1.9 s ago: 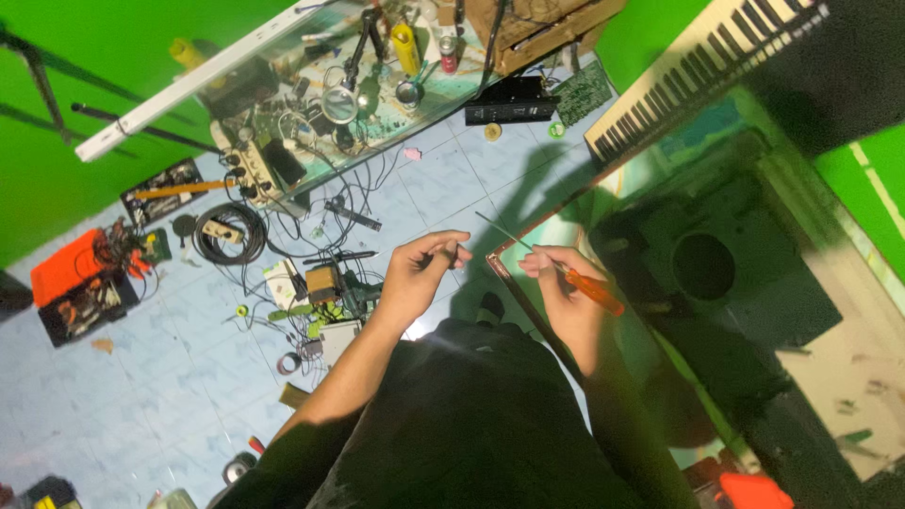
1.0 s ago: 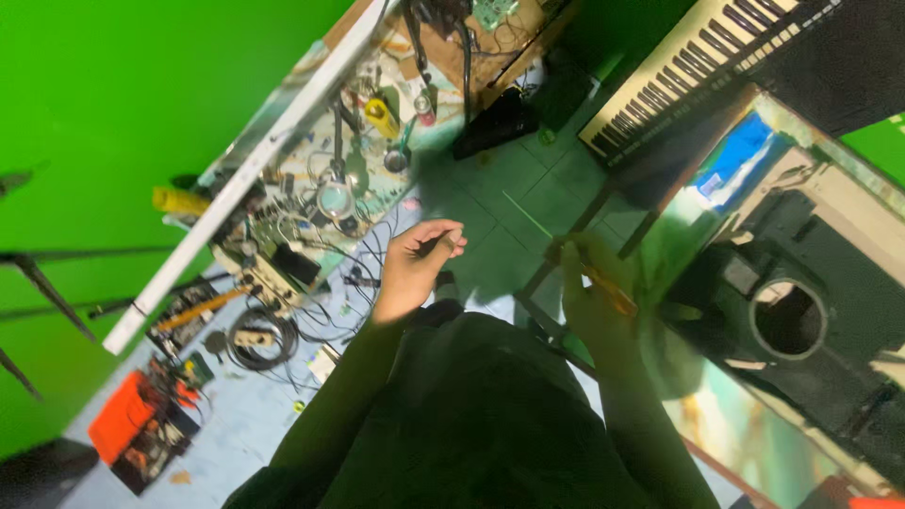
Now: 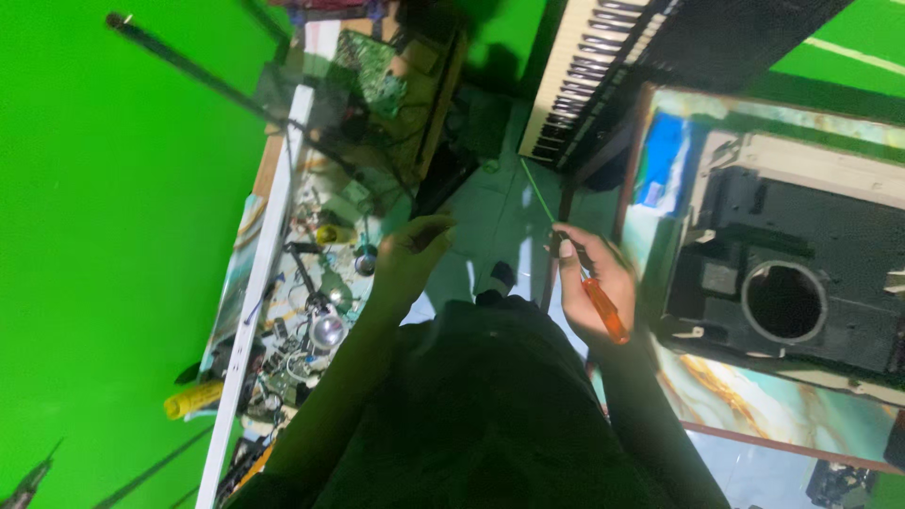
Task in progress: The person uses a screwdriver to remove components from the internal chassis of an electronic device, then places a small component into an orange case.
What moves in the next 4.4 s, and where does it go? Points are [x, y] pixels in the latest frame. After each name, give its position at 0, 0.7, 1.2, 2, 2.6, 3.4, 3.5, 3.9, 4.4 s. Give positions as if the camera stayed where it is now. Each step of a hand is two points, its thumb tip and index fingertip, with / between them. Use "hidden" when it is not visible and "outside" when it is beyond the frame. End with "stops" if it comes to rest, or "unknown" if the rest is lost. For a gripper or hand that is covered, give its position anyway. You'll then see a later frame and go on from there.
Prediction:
orange-handled screwdriver: [585, 276] [680, 191] [704, 180] [790, 264] [776, 255] [782, 235] [783, 230] [795, 216] [801, 235]
left hand: [448, 239]/[450, 223] [586, 127]/[593, 123] [676, 109]/[682, 107] [742, 180]/[752, 182] [741, 206]/[742, 209] [789, 167]/[787, 165] [786, 157]/[785, 157] [788, 151]/[786, 152] [795, 173]/[795, 173]
right hand: [565, 245]/[562, 227] [670, 160]/[681, 143] [715, 151]/[730, 149] [808, 238]/[816, 241] [801, 235]/[807, 241] [806, 214]/[800, 222] [806, 206]/[800, 216] [818, 191]/[808, 201] [823, 215]/[821, 221]

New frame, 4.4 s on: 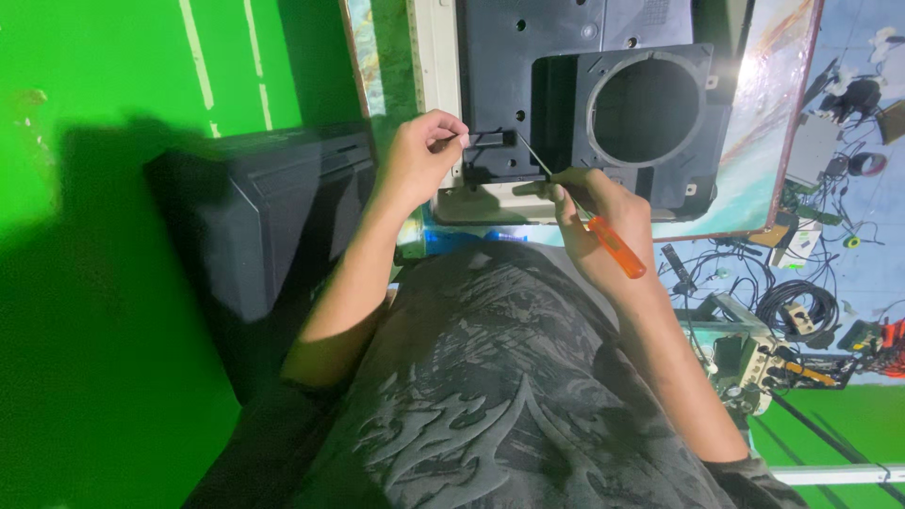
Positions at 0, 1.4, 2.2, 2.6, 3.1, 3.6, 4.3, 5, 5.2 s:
orange-handled screwdriver: [593, 221] [686, 299] [664, 281] [627, 227] [584, 162] [556, 103] [555, 130] [556, 138] [554, 139]
left hand: [467, 141]/[463, 134] [533, 192]/[534, 184] [583, 227]/[600, 221] [583, 231]/[595, 219] [581, 213]/[589, 205] [565, 175]/[557, 177] [562, 207]/[564, 195] [543, 205]/[558, 181] [536, 208]/[559, 176]
right hand: [556, 191]/[559, 178] [651, 260]/[654, 254] [636, 260]/[644, 249] [605, 243]/[619, 219] [598, 233]/[603, 218] [596, 217]/[603, 202] [578, 211]/[580, 208] [562, 212]/[568, 182] [551, 216]/[567, 182]

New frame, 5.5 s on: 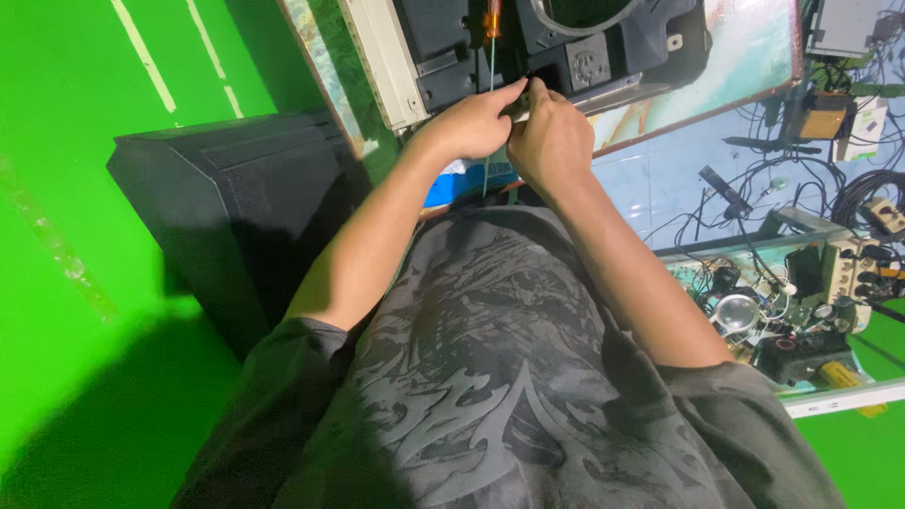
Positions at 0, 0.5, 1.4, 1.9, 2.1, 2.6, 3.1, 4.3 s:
right hand: [526, 124]/[531, 92] [523, 112]/[540, 86] [518, 131]/[542, 78] [518, 135]/[542, 79] [517, 138]/[544, 78] [519, 137]/[541, 76] [522, 134]/[538, 75] [531, 145]/[549, 87]

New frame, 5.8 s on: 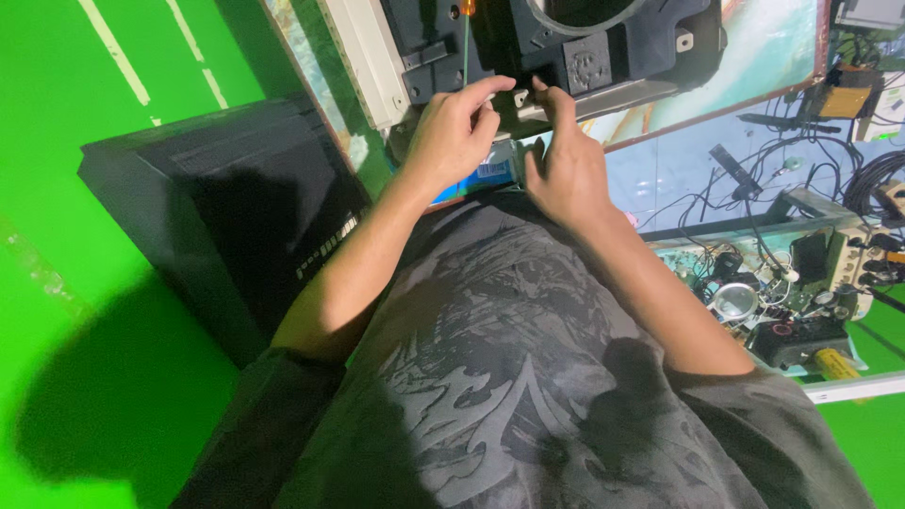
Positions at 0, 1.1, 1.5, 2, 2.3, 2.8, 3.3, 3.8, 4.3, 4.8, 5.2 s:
orange-handled screwdriver: [467, 28] [570, 122] [606, 158] [624, 100] [617, 95] [604, 88] [607, 87] [584, 82] [586, 88] [570, 83] [573, 80]
left hand: [491, 108]/[509, 81] [497, 145]/[524, 116] [520, 143]/[563, 112] [557, 101]/[585, 75] [566, 101]/[585, 71] [553, 94]/[575, 71] [552, 97]/[577, 71] [563, 85]/[583, 64] [553, 110]/[586, 88] [568, 104]/[570, 90] [580, 100]/[592, 84]
right hand: [533, 149]/[547, 83] [561, 134]/[564, 113] [587, 179]/[616, 123] [607, 131]/[630, 72] [598, 125]/[616, 71] [592, 116]/[607, 69] [588, 115]/[604, 78] [588, 137]/[603, 68] [567, 109]/[622, 95] [541, 101]/[601, 90] [606, 112]/[590, 76]

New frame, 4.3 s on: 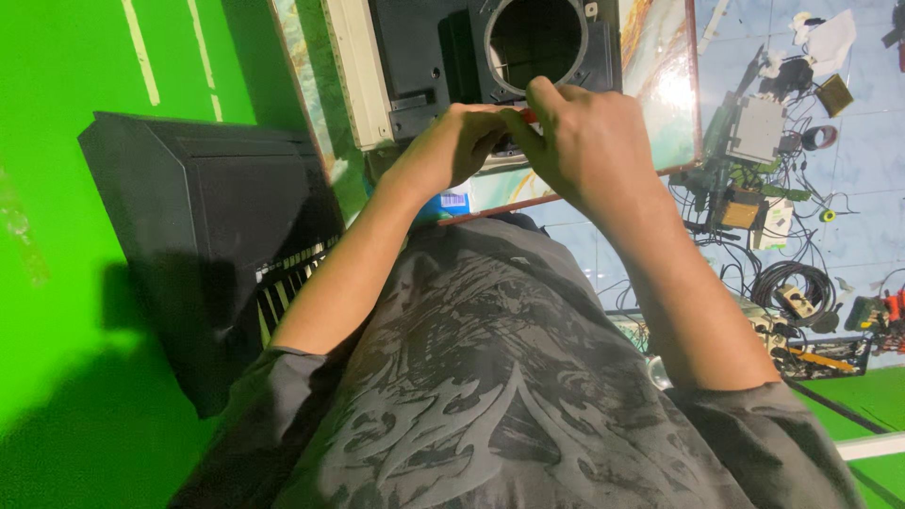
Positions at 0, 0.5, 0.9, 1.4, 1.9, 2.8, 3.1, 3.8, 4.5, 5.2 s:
orange-handled screwdriver: [526, 115] [515, 106] [516, 100] [511, 100] [502, 104] [507, 115] [503, 103] [460, 105] [537, 80] outside
left hand: [504, 137]/[528, 122] [514, 127]/[516, 115] [522, 124]/[530, 113] [513, 123]/[521, 113] [505, 119]/[512, 119] [509, 138]/[525, 121] [501, 124]/[515, 95] [501, 105]/[498, 77] [576, 63]/[591, 53] outside
right hand: [511, 118]/[548, 111] [494, 111]/[534, 107] [536, 118]/[525, 88] [527, 114]/[521, 87] [510, 104]/[518, 97] [518, 117]/[532, 116] [493, 124]/[532, 97] [615, 84]/[623, 26] [759, 124]/[783, 78] outside

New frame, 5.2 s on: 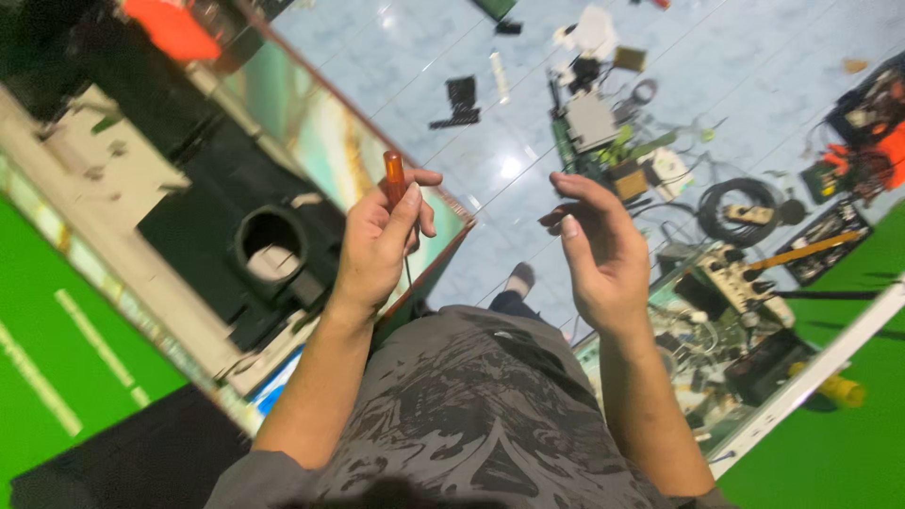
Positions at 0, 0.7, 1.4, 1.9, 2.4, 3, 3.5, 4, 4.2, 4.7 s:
orange-handled screwdriver: [399, 201] [552, 85] outside outside outside outside outside [220, 30] [241, 55] [257, 58]
left hand: [414, 191]/[437, 181] [584, 67]/[575, 86] outside outside outside outside outside outside/[203, 3] outside/[242, 21] [253, 6]/[254, 29]
right hand: [567, 221]/[564, 186] [765, 55]/[763, 11] outside outside outside outside outside [218, 2]/[221, 2] [234, 15]/[239, 12] [248, 19]/[248, 17]

